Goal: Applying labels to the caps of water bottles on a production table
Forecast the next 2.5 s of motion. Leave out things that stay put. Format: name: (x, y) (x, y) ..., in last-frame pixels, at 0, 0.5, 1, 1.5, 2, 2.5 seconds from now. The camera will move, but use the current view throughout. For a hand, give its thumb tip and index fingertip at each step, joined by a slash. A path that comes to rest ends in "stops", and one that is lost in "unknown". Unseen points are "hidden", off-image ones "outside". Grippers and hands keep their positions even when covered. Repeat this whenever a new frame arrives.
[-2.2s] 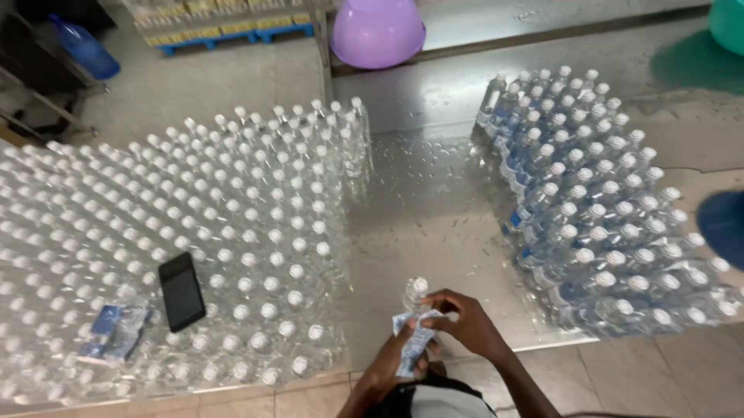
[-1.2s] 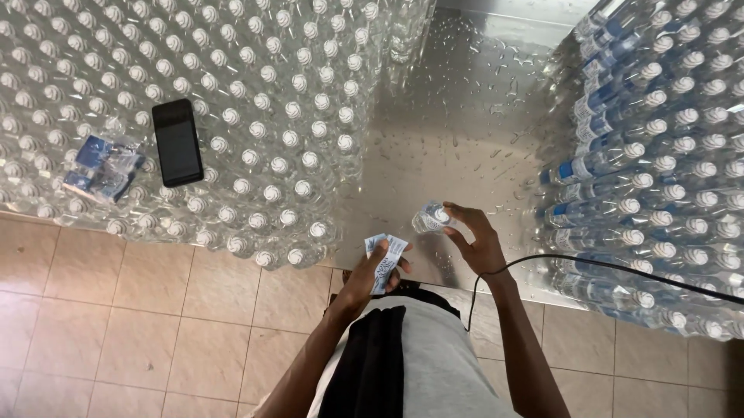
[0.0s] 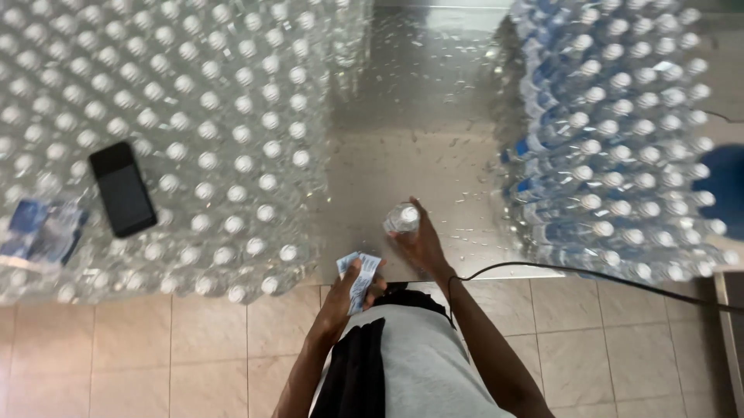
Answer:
stack of blue and white labels: (359, 279) (357, 278) (373, 296) (393, 323) (369, 327) (375, 327)
clear water bottle with white cap: (402, 219) (522, 231) (544, 232) stops
blue and white label sleeve: (399, 221) (504, 233) (525, 233) stops
left hand: (352, 258)/(381, 262) (357, 260)/(383, 266) (384, 304)/(390, 304) (396, 326)/(393, 326) (362, 339)/(366, 343) (369, 343)/(368, 337)
right hand: (387, 238)/(411, 198) (500, 233)/(543, 238) (454, 328)/(448, 327) (441, 358)/(432, 352) (421, 346)/(414, 336) (394, 314)/(394, 295)

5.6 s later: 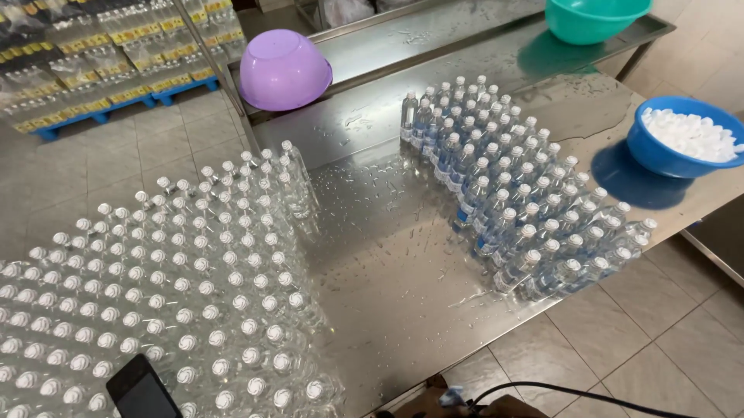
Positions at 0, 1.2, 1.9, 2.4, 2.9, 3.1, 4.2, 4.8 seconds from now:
stack of blue and white labels: (453, 397) (407, 389) outside (365, 385) (386, 386) (378, 377) (354, 375) (358, 386)
clear water bottle with white cap: hidden hidden (309, 322) (379, 331) stops
blue and white label sleeve: hidden hidden hidden hidden (391, 373) (386, 348) (380, 323) (382, 330)
left hand: (426, 413)/(427, 402) (422, 388)/(425, 395) (352, 406)/(375, 388) (349, 364)/(387, 369) (374, 356)/(409, 373) (365, 357)/(395, 356) (338, 355)/(373, 356) (346, 368)/(369, 361)
right hand: (496, 416)/(491, 409) (430, 331)/(426, 329) (308, 336)/(310, 301) (394, 340)/(398, 303) (396, 365)/(388, 345) (392, 331)/(387, 326) (384, 339)/(380, 305) (383, 350)/(377, 311)

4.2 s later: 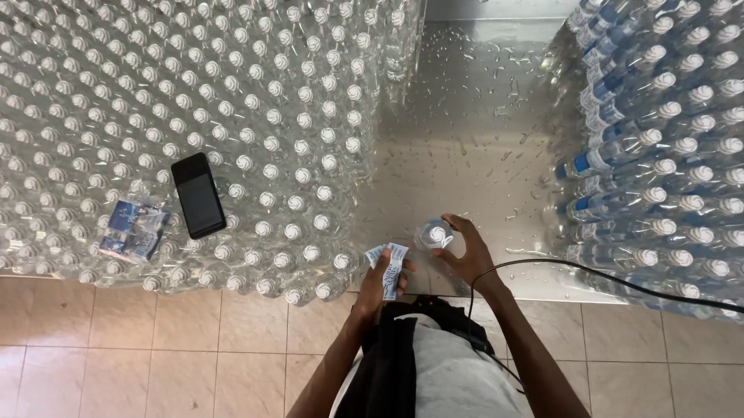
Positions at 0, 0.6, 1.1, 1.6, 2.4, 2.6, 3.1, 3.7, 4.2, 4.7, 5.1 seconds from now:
stack of blue and white labels: (389, 267) (387, 274) (384, 278) (384, 272) (387, 281) (379, 294) (381, 281) (408, 265) (415, 261) (392, 262) (387, 262)
clear water bottle with white cap: (431, 237) (433, 236) (432, 234) (504, 259) hidden hidden hidden hidden hidden hidden hidden
clear water bottle with white cap: hidden hidden hidden hidden hidden (352, 156) (384, 192) (422, 241) stops
blue and white label sleeve: (436, 233) (430, 236) (430, 235) (499, 258) hidden hidden hidden hidden hidden hidden hidden
blue and white label sleeve: hidden hidden hidden hidden hidden hidden hidden hidden (427, 258) (429, 243) (437, 238)
left hand: (383, 244)/(414, 260) (384, 255)/(406, 258) (378, 259)/(406, 276) (386, 256)/(407, 258) (384, 265)/(402, 268) (372, 276)/(395, 273) (373, 266)/(403, 257) (402, 251)/(436, 246) (416, 252)/(438, 258) (389, 241)/(408, 272) (384, 240)/(414, 263)
right hand: (432, 250)/(445, 216) (422, 254)/(434, 217) (416, 254)/(440, 214) (480, 266)/(508, 246) (437, 218)/(447, 189) (367, 183)/(376, 143) (381, 206)/(386, 173) (456, 236)/(453, 218) (433, 251)/(430, 232) (431, 229)/(426, 222) (438, 230)/(437, 223)

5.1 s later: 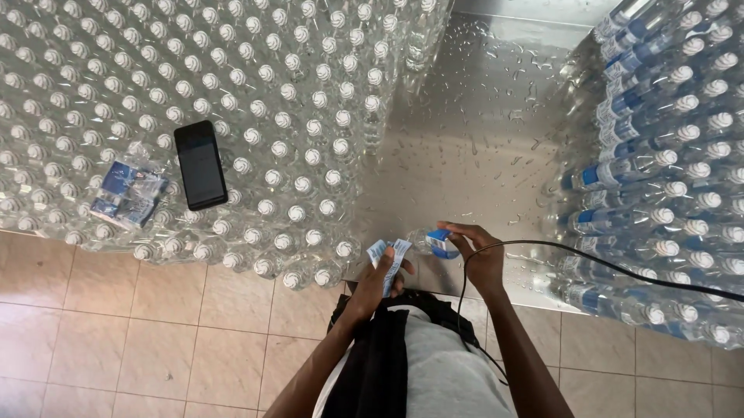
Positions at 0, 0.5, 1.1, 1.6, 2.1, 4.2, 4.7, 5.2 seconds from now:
stack of blue and white labels: (389, 262) (385, 263) (372, 268) (365, 277) (384, 262) (384, 265) (390, 254) (397, 278)
clear water bottle with white cap: hidden hidden hidden hidden hidden (423, 43) (430, 199) (428, 220)
blue and white label sleeve: (442, 243) (428, 241) (418, 240) (422, 238) (422, 237) hidden hidden hidden
left hand: (390, 240)/(417, 266) (383, 244)/(412, 269) (372, 250)/(399, 275) (367, 267)/(389, 293) (384, 246)/(410, 270) (374, 255)/(400, 259) (378, 232)/(418, 236) (399, 257)/(427, 270)
right hand: (444, 235)/(444, 228) (438, 254)/(439, 234) (418, 256)/(439, 213) (416, 252)/(438, 214) (434, 233)/(433, 219) (415, 37)/(428, 11) (417, 203)/(437, 177) (411, 266)/(406, 245)

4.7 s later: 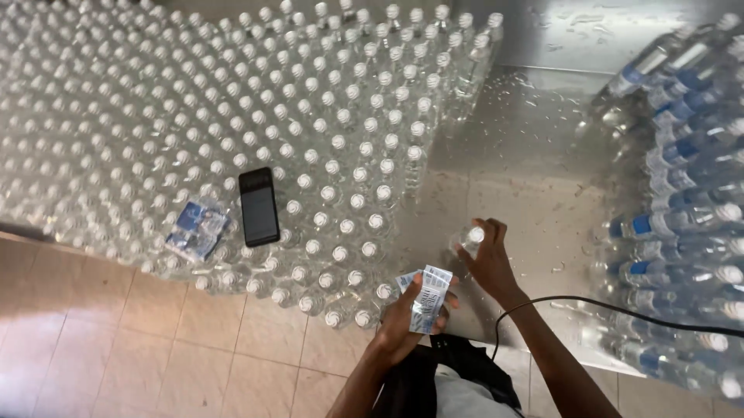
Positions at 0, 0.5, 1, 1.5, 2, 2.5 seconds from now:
stack of blue and white labels: (428, 298) (435, 323) (424, 313) (425, 319) (431, 328) (429, 314)
clear water bottle with white cap: (467, 243) (466, 265) stops
blue and white label sleeve: hidden (453, 308) (476, 286) (482, 265) (466, 270) (467, 264)
left hand: (418, 276)/(456, 281) (438, 303)/(464, 317) (425, 284)/(458, 313) (426, 301)/(450, 307) (434, 312)/(452, 319) (428, 300)/(452, 302)
right hand: (455, 246)/(474, 222) (448, 312)/(444, 290) (476, 276)/(476, 266) (483, 260)/(476, 255) (465, 277)/(460, 255) (468, 284)/(464, 247)

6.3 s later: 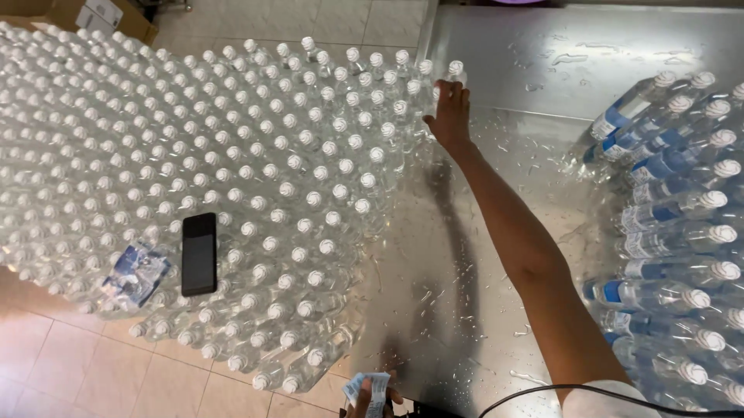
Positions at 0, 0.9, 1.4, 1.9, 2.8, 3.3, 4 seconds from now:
stack of blue and white labels: (370, 392) (337, 390) (318, 411) (339, 390) (351, 381) (344, 382) (334, 386)
clear water bottle with white cap: (438, 110) (405, 309) (405, 309) (405, 309) (405, 309) (417, 303) (419, 302)
blue and white label sleeve: hidden hidden (342, 392) (400, 350) (406, 311) (411, 304) (409, 303)
left hand: (365, 379)/(391, 374) (328, 367)/(371, 375) (316, 395)/(358, 416) (334, 369)/(375, 378) (348, 351)/(387, 374) (335, 358)/(376, 368) (325, 361)/(367, 368)
right hand: (424, 118)/(436, 84) (377, 342)/(404, 293) (352, 390)/(355, 363) (408, 334)/(413, 328) (400, 329)/(424, 301) (406, 318)/(425, 292) (389, 317)/(422, 287)

